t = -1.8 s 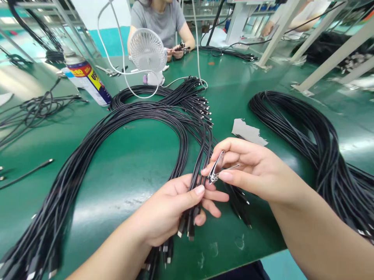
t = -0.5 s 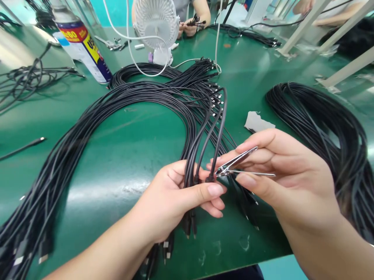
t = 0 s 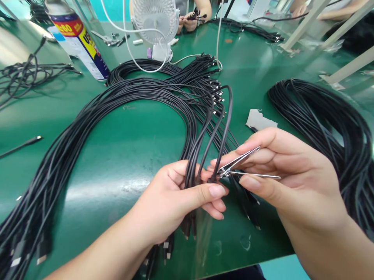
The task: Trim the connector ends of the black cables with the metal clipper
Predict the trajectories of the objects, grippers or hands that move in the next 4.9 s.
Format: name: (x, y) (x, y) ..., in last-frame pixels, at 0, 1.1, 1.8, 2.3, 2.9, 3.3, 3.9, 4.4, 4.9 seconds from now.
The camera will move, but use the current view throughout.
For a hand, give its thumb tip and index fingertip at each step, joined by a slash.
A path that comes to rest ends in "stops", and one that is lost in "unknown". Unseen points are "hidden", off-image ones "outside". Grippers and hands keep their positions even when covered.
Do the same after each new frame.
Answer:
metal nail clipper: (238, 166) (256, 158) (234, 172) (235, 174) (256, 155) (283, 151) (242, 161) (241, 164) (241, 167)
bunch of black cables: (202, 162) (207, 168) (195, 160) (196, 161) (208, 176) (209, 174) (200, 159) stops
left hand: (240, 192)/(218, 188) (243, 203)/(227, 192) (233, 201)/(205, 182) (228, 195)/(206, 180) (246, 227)/(235, 192) (245, 216)/(237, 184) (230, 188)/(220, 186) (229, 187)/(217, 190) (230, 190)/(216, 184)
right hand: (234, 176)/(241, 157) (258, 163)/(254, 145) (227, 188)/(240, 164) (227, 186)/(239, 171) (249, 173)/(268, 144) (284, 164)/(298, 133) (235, 173)/(244, 154) (233, 181)/(245, 156) (230, 177)/(240, 163)

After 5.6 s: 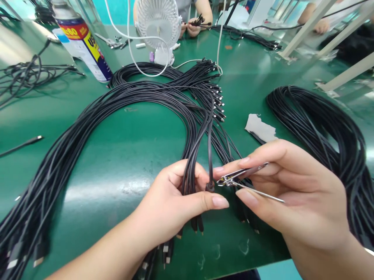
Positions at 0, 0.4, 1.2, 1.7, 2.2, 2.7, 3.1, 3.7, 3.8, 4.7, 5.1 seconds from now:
metal nail clipper: (241, 177) (237, 181) (237, 183) (261, 173) (258, 144) (261, 153) (233, 159) (229, 154) (228, 156) (276, 128) (319, 137)
bunch of black cables: (196, 165) (194, 165) (194, 165) (199, 168) (210, 175) (211, 180) (209, 179) (206, 175) (206, 176) (216, 183) (207, 177)
left hand: (239, 209)/(207, 191) (237, 208)/(200, 190) (234, 201)/(200, 189) (240, 209)/(206, 195) (232, 189)/(236, 180) (221, 178)/(223, 188) (234, 191)/(211, 192) (228, 180)/(220, 194) (227, 179)/(220, 194) (245, 240)/(225, 204) (240, 226)/(226, 196)
right hand: (231, 188)/(244, 171) (226, 199)/(239, 178) (226, 193)/(231, 177) (256, 184)/(264, 161) (243, 150)/(251, 146) (250, 153)/(255, 146) (227, 168)/(231, 160) (222, 163)/(226, 156) (220, 165)/(225, 157) (256, 133)/(274, 125) (311, 142)/(335, 120)

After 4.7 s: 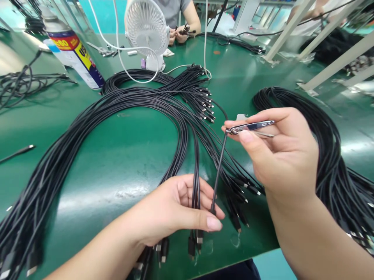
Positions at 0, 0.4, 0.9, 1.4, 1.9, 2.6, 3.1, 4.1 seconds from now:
metal nail clipper: (250, 128) (279, 134) (228, 163) (222, 167) (222, 168) (227, 169) (225, 170) (214, 174)
bunch of black cables: (202, 180) (194, 175) (187, 166) (185, 168) (185, 169) (188, 170) (186, 165) (180, 166)
left hand: (229, 230)/(212, 200) (222, 217)/(212, 192) (215, 198)/(200, 185) (216, 200)/(204, 188) (217, 200)/(206, 187) (216, 200)/(203, 190) (222, 212)/(196, 190) (217, 198)/(188, 182)
right hand: (235, 133)/(248, 125) (272, 139)/(289, 119) (229, 179)/(229, 152) (220, 177)/(224, 159) (218, 179)/(223, 162) (218, 179)/(223, 165) (215, 179)/(222, 165) (205, 184)/(208, 172)

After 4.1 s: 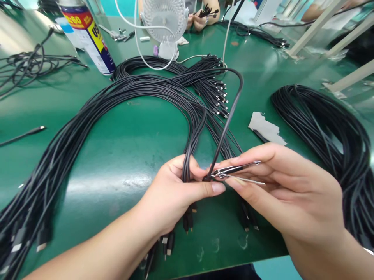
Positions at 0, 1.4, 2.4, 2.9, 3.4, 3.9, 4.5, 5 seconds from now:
metal nail clipper: (235, 171) (252, 159) (236, 162) (236, 164) (256, 155) (240, 167) (235, 166) (237, 168)
bunch of black cables: (194, 159) (212, 165) (209, 161) (209, 161) (210, 160) (203, 156) stops
left hand: (234, 197)/(202, 178) (246, 202)/(215, 189) (241, 191)/(207, 184) (242, 191)/(207, 185) (233, 182)/(228, 179) (239, 190)/(211, 180) (234, 186)/(212, 177) (235, 186)/(210, 178)
right hand: (222, 181)/(230, 168) (246, 164)/(253, 150) (225, 171)/(238, 159) (225, 170)/(234, 162) (245, 161)/(251, 149) (229, 177)/(238, 164) (223, 178)/(231, 165) (224, 175)/(228, 167)

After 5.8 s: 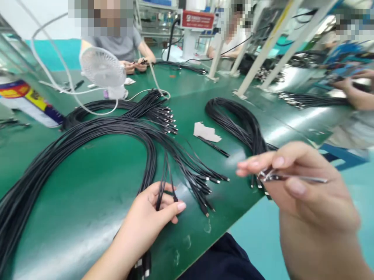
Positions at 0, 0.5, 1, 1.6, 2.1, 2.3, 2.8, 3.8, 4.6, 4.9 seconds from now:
metal nail clipper: (283, 176) (257, 211) (256, 193) (241, 184) (219, 170) (207, 163) (190, 163) (178, 167) (171, 177) (171, 179)
bunch of black cables: (165, 183) (172, 184) (183, 171) (178, 183) (186, 178) (184, 181) (166, 185) stops
left hand: (186, 200)/(177, 194) (192, 193)/(178, 201) (198, 177)/(192, 178) (202, 189)/(190, 182) (200, 184)/(193, 173) (200, 185)/(191, 178) (190, 208)/(172, 170) (182, 203)/(178, 202) (178, 202)/(168, 207) (179, 199)/(171, 204)
right hand: (289, 175)/(282, 169) (257, 210)/(254, 207) (257, 193)/(252, 188) (253, 195)/(250, 197) unknown

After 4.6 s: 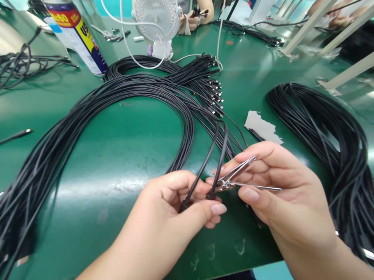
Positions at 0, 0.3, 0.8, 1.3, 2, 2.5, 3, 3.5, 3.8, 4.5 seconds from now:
metal nail clipper: (237, 176) (237, 178) (238, 182) (252, 173) (251, 183) (244, 186) (268, 172) (289, 156) (254, 173) (236, 180)
bunch of black cables: (209, 173) (209, 173) (209, 175) (209, 174) (210, 175) (204, 170) (210, 170) (220, 175) (216, 166) (220, 163)
left hand: (224, 207)/(212, 211) (226, 205)/(216, 208) (226, 205)/(218, 215) (225, 200)/(218, 207) (239, 229)/(217, 217) (234, 212)/(200, 201) (240, 219)/(225, 175) (224, 227)/(218, 193) (227, 219)/(211, 189) (221, 210)/(211, 193)
right hand: (236, 186)/(241, 164) (236, 193)/(243, 166) (231, 192)/(242, 172) (256, 177)/(254, 157) (251, 194)/(254, 168) (230, 203)/(248, 177) (269, 182)/(263, 169) (280, 161)/(279, 164) (258, 176)/(255, 146) (227, 188)/(239, 171)

